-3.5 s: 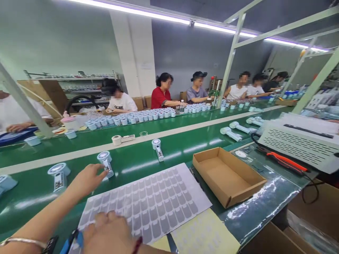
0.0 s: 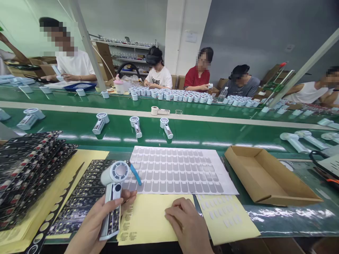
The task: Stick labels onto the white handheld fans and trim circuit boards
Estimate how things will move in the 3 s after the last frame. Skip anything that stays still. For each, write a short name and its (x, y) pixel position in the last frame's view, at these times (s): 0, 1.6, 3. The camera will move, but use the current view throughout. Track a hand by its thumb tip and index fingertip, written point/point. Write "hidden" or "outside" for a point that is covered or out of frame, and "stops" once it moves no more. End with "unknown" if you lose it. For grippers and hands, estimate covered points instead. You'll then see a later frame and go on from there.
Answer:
white handheld fan: (113, 196) hidden (183, 127)
right hand: (171, 214)/(166, 218) (157, 193)/(158, 196) (209, 160)/(205, 150)

